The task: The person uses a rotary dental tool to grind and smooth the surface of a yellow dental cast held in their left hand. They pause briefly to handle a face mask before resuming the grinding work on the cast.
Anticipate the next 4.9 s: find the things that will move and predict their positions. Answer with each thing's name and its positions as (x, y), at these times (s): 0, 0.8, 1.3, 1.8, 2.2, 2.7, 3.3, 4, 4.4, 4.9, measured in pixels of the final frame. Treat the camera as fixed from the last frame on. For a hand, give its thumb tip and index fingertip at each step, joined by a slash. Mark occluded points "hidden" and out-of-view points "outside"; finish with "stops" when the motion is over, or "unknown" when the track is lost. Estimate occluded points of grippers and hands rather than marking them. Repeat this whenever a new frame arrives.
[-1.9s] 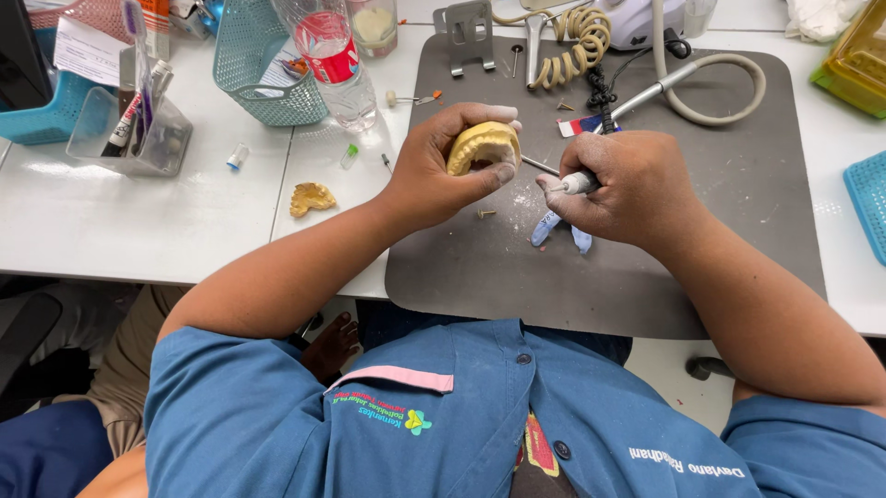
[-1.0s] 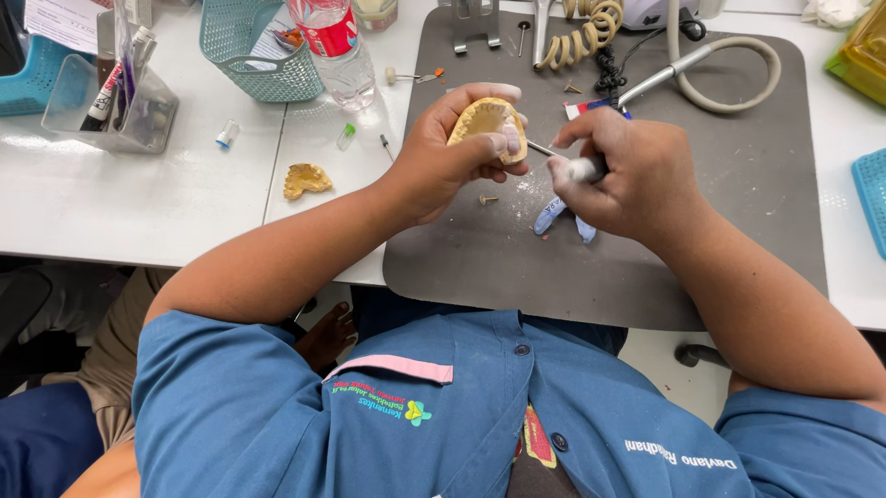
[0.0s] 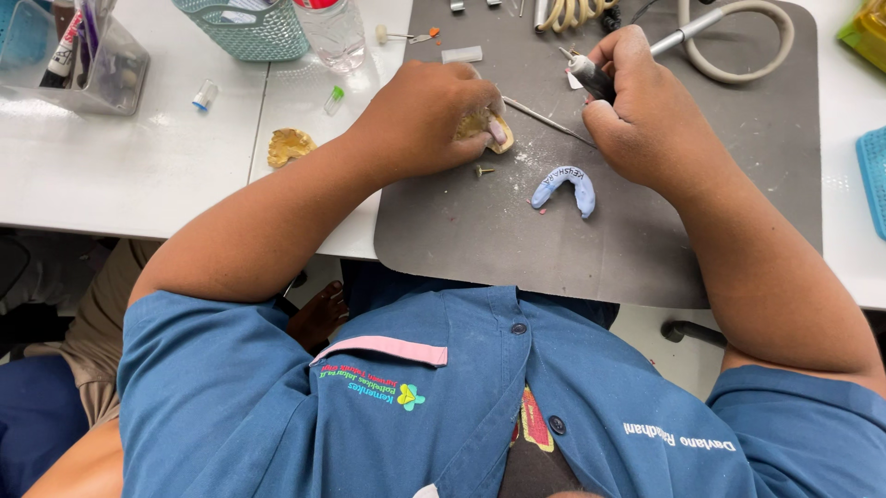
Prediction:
yellow dental cast with pink patch: (487, 130) (486, 139) (508, 120) (521, 133) (533, 118) (523, 118) (518, 124) (511, 136) (490, 94) (490, 85)
black rotary dental handpiece: (598, 83) (589, 87) (587, 104) (582, 127) (603, 146) (586, 175) (584, 176) (581, 177) (605, 127) (630, 80)
left hand: (481, 136)/(489, 112) (496, 122)/(476, 113) (512, 107)/(503, 91) (524, 121)/(521, 105) (520, 124)/(530, 77) (531, 144)/(555, 92) (529, 146)/(556, 101) (541, 166)/(556, 112) (507, 88)/(514, 63) (495, 69)/(509, 50)
right hand: (600, 106)/(601, 64) (593, 116)/(590, 76) (551, 129)/(570, 89) (528, 139)/(535, 93) (540, 142)/(565, 100) (530, 165)/(553, 128) (530, 161)/(548, 128) (534, 167)/(547, 134) (548, 123)/(578, 86) (579, 79)/(606, 56)

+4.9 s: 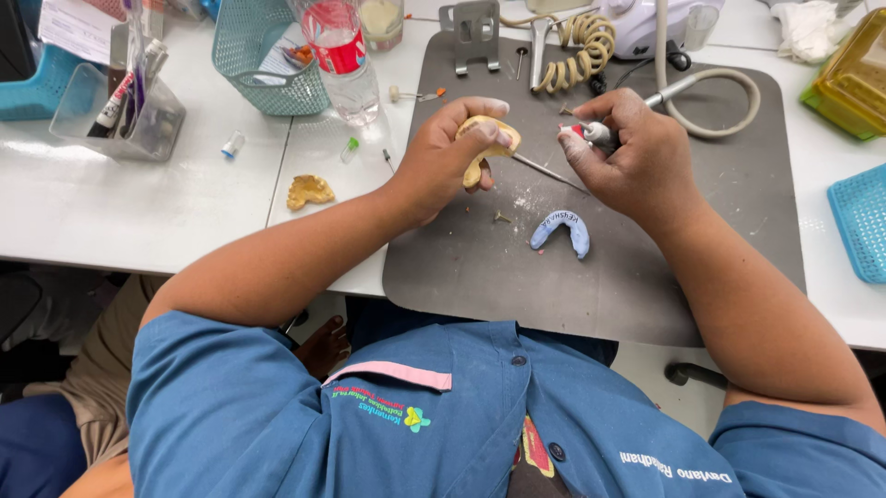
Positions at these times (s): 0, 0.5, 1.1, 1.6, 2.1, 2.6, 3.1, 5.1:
yellow dental cast with pink patch: (487, 141) (497, 144) (499, 159) (510, 120) (518, 120) (522, 144) (542, 191) (504, 174)
black rotary dental handpiece: (609, 137) (604, 130) (589, 130) (581, 155) (570, 161) (569, 165) (582, 169) (553, 173)
left hand: (492, 128)/(503, 112) (495, 154)/(508, 115) (493, 174)/(499, 149) (499, 174)/(513, 140) (503, 179)/(522, 140) (494, 159)/(503, 124) (516, 199)/(517, 151) (529, 171)/(504, 156)
right hand: (564, 136)/(587, 117) (587, 143)/(594, 112) (581, 148)/(589, 116) (570, 174)/(576, 150) (565, 175)/(573, 155) (563, 184)/(572, 160) (558, 188)/(575, 143) unknown

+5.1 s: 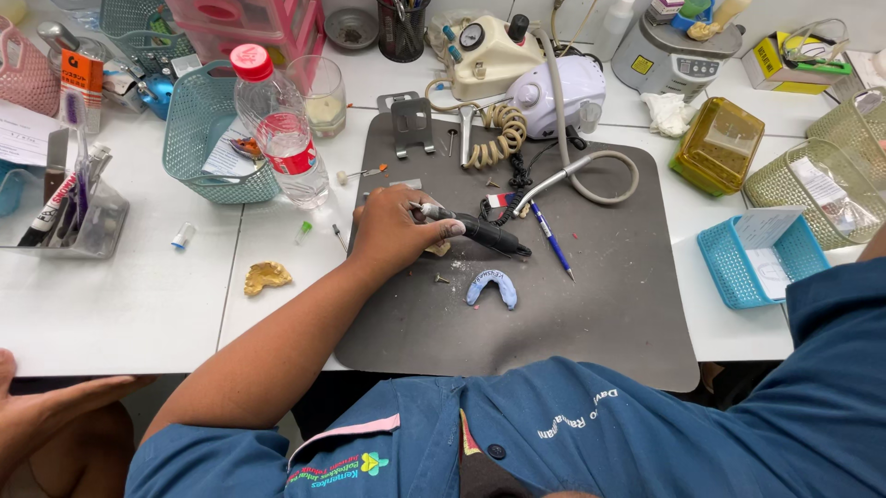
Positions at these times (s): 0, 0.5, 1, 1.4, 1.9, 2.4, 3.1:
yellow dental cast with pink patch: (436, 242) (428, 243) (428, 283) (428, 283) hidden hidden hidden
black rotary dental handpiece: (479, 231) (476, 226) (490, 252) (504, 276) stops
clear plastic pack of blue face masks: hidden hidden (539, 206) (537, 222) (479, 203) stops
left hand: (459, 230)/(436, 217) (442, 225)/(428, 207) (457, 233)/(454, 171) (483, 229)/(506, 211) (454, 201)/(446, 161) (456, 200)/(444, 157) (455, 197)/(450, 163)

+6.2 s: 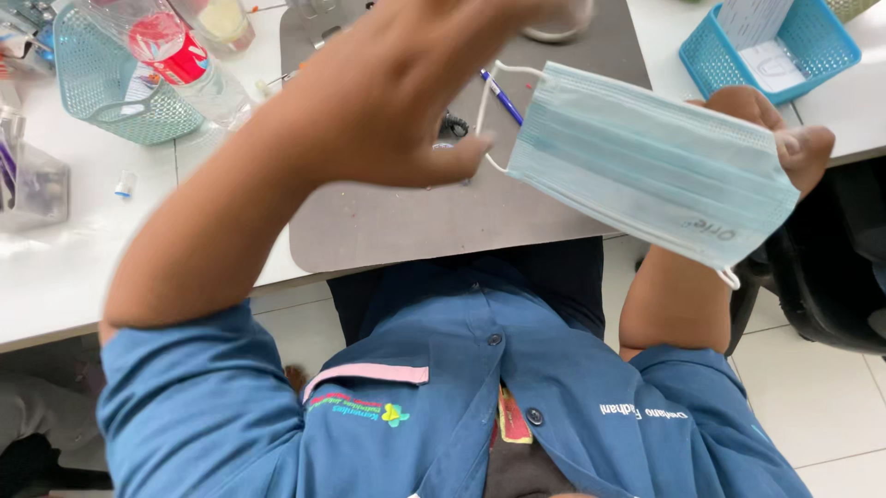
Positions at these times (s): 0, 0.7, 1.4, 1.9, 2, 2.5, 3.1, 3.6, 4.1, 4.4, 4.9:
light blue face mask: (648, 166) (461, 200) (474, 217) hidden hidden hidden hidden hidden hidden hidden hidden
left hand: (477, 155)/(508, 90) (353, 150)/(348, 180) (268, 211)/(293, 233) outside/(216, 493) (178, 492)/(226, 475) (217, 475)/(227, 457) (285, 487)/(265, 458) (442, 440)/(407, 425) (449, 465)/(390, 446) (478, 416)/(480, 404) (475, 406)/(432, 409)
right hand: (793, 131)/(769, 144) (621, 152)/(521, 158) (690, 189)/(670, 208) (780, 389)/(762, 408) (750, 380)/(731, 395) unknown

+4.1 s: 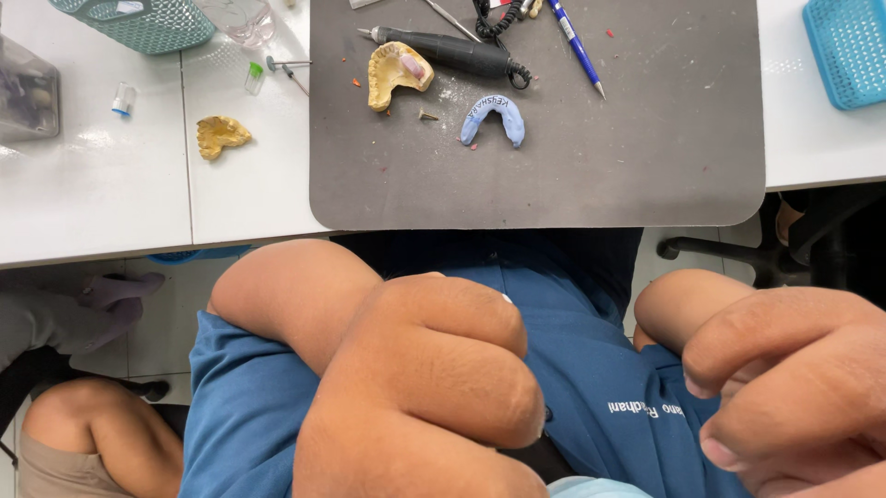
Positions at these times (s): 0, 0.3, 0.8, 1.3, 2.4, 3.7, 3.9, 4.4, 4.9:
black rotary dental handpiece: (451, 54) (451, 54) (451, 54) (451, 54) (451, 54) (451, 54) (451, 54) (439, 47) outside
left hand: outside/(454, 491) (541, 446)/(548, 434) (534, 430)/(481, 424) (499, 427)/(475, 421) (410, 470)/(421, 453) (530, 432)/(534, 414) (516, 433)/(523, 406) (359, 18)/(356, 0) (412, 88)/(420, 65)
right hand: (722, 474)/(762, 479) (627, 454)/(648, 440) (617, 395)/(655, 417) (638, 400)/(654, 414) (762, 439)/(769, 456) (770, 139)/(706, 60) (506, 19)/(497, 1) (455, 64)/(464, 44) outside

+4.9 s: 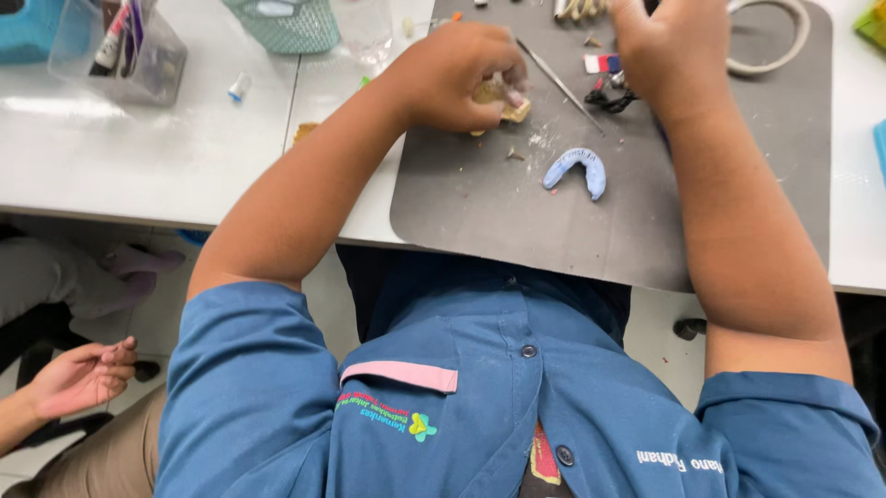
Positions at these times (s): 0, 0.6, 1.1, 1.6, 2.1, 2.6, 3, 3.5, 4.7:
yellow dental cast with pink patch: (498, 98) (531, 98) (521, 65) (543, 7) (568, 62) (547, 96) (547, 106) (547, 108) (543, 115)
black rotary dental handpiece: (648, 8) (659, 0) (592, 33) (619, 30) (681, 34) (645, 111) (632, 117) (629, 120) (618, 116)
left hand: (502, 110)/(515, 89) (535, 86)/(520, 79) (532, 49)/(529, 32) outside (578, 120)/(584, 25) (574, 147)/(590, 71) (576, 160)/(585, 93) (570, 164)/(584, 95) (563, 165)/(582, 100)
right hand: outside/(639, 2) (623, 6)/(631, 16) (546, 64)/(552, 31) (566, 39)/(582, 22) (663, 33)/(658, 42) (560, 141)/(632, 122) (557, 144)/(627, 127) (557, 148)/(629, 128) (553, 138)/(620, 127)

